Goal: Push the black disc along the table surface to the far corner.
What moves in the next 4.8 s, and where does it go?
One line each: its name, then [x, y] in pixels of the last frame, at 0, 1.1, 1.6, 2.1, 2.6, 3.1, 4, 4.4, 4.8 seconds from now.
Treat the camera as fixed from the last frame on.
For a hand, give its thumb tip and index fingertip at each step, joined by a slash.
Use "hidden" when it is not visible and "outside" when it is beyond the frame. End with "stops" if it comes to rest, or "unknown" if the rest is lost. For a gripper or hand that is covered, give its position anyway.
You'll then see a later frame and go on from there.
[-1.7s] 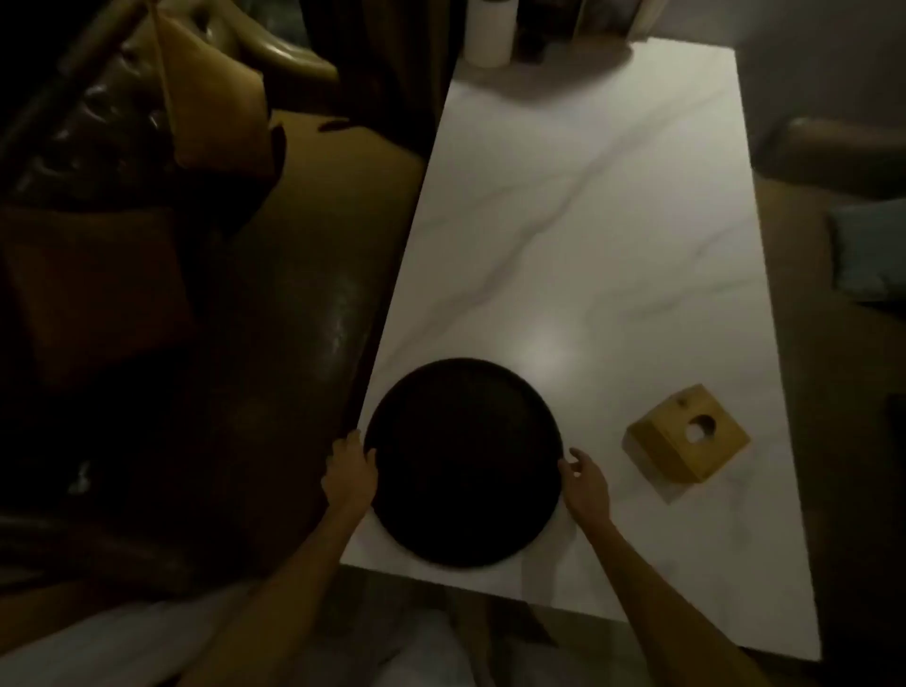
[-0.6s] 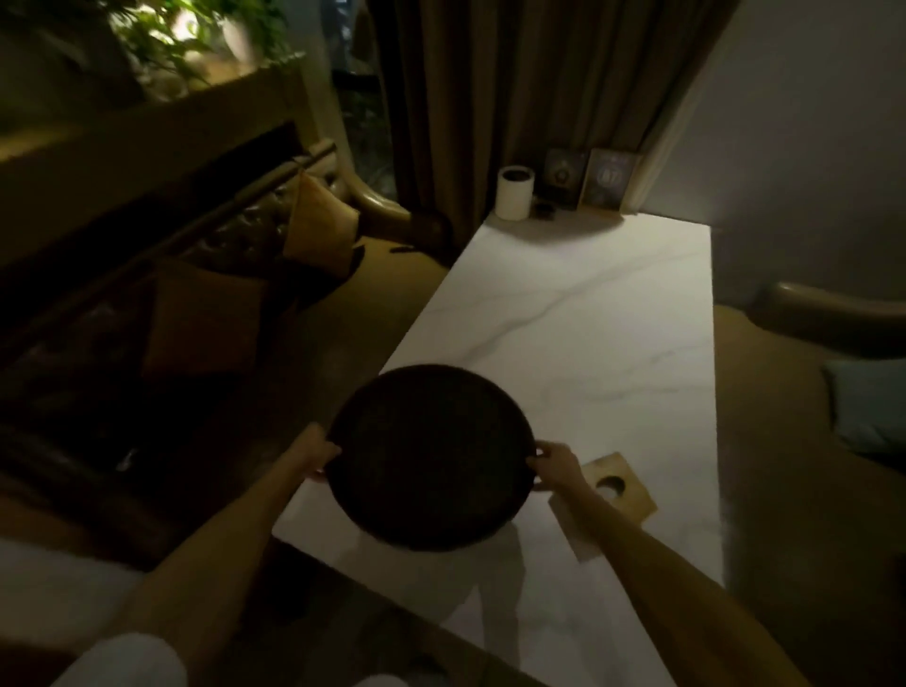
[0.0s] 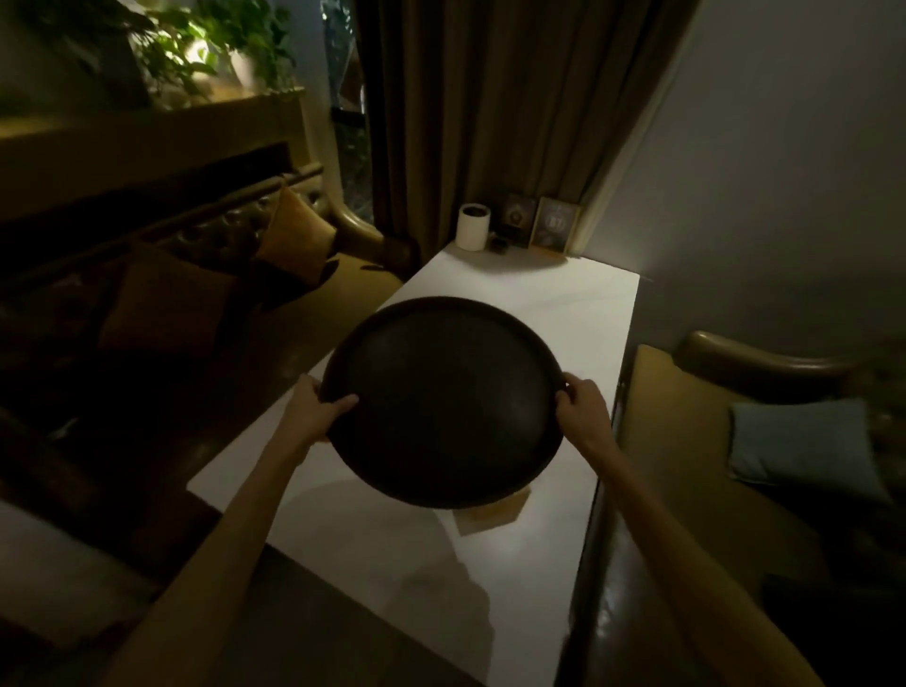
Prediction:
round black tray: [443, 402] [460, 405] [488, 347] [504, 321] [529, 288] [542, 297] [533, 296] stops
left hand: [357, 399]/[333, 388] [409, 430]/[368, 435] [459, 353]/[429, 358] [473, 318]/[449, 321] [505, 269]/[487, 279] [516, 277]/[496, 284] [509, 276]/[499, 275] stops
right hand: [560, 394]/[551, 392] [518, 353]/[523, 333] [531, 303]/[532, 291] [546, 277]/[548, 265] [564, 257]/[569, 252] [573, 270]/[579, 268] [570, 269]/[577, 268] stops

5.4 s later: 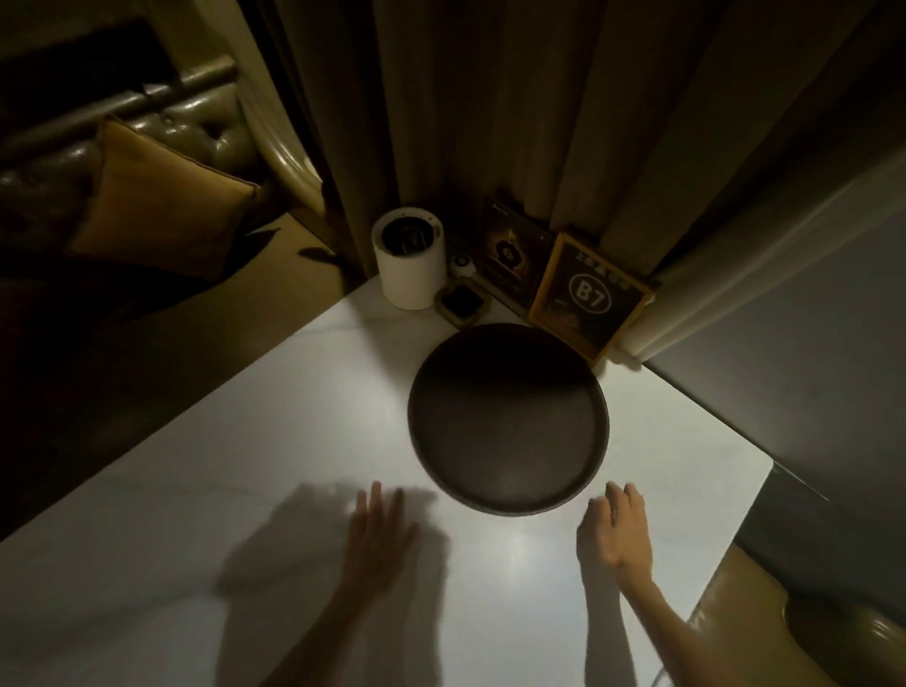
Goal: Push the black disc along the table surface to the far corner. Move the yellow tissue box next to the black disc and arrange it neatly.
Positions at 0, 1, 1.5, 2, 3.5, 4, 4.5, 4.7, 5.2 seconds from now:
yellow wooden tissue box: outside outside outside outside [586, 686] [680, 497] [677, 480] [670, 466] [672, 410]
left hand: [405, 522]/[391, 511] outside outside outside unknown
right hand: [607, 503]/[605, 508] outside outside outside outside/[596, 644] [710, 495]/[686, 472] [728, 535]/[715, 469] [720, 513]/[701, 467] [715, 459]/[696, 409]

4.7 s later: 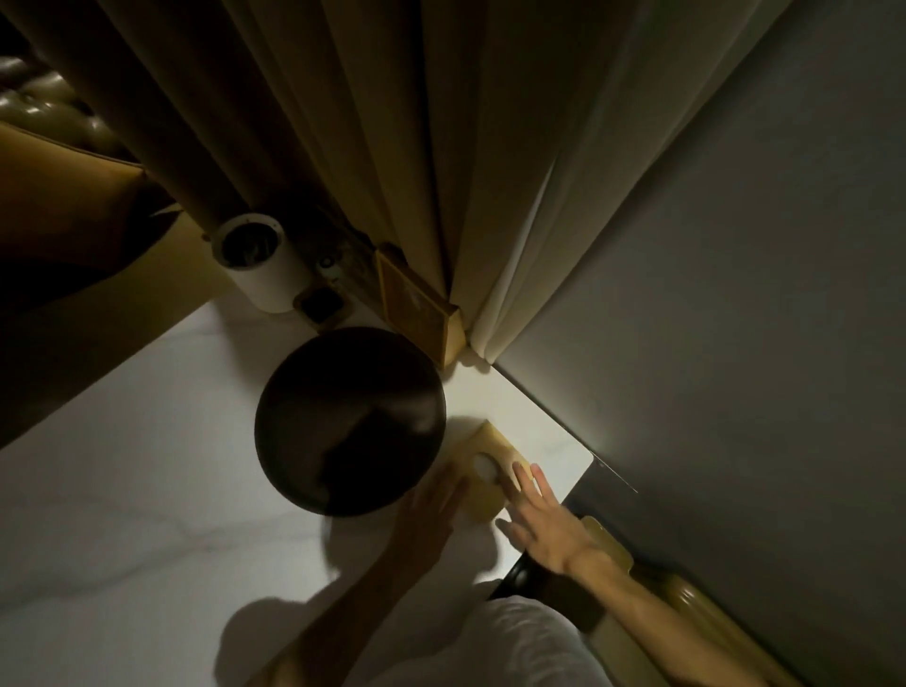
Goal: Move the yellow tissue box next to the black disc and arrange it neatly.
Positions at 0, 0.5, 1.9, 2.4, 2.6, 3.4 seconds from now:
yellow wooden tissue box: [486, 470] [493, 420] [506, 401] stops
left hand: [451, 523]/[455, 478] [464, 485]/[470, 430] [480, 452]/[487, 400] [477, 486]/[478, 432] [478, 486]/[471, 437] [460, 457]/[456, 417]
right hand: [501, 519]/[502, 474] [513, 468]/[510, 419] [510, 434]/[528, 406] [515, 433]/[530, 405] [506, 447]/[526, 409] [517, 439]/[525, 413]

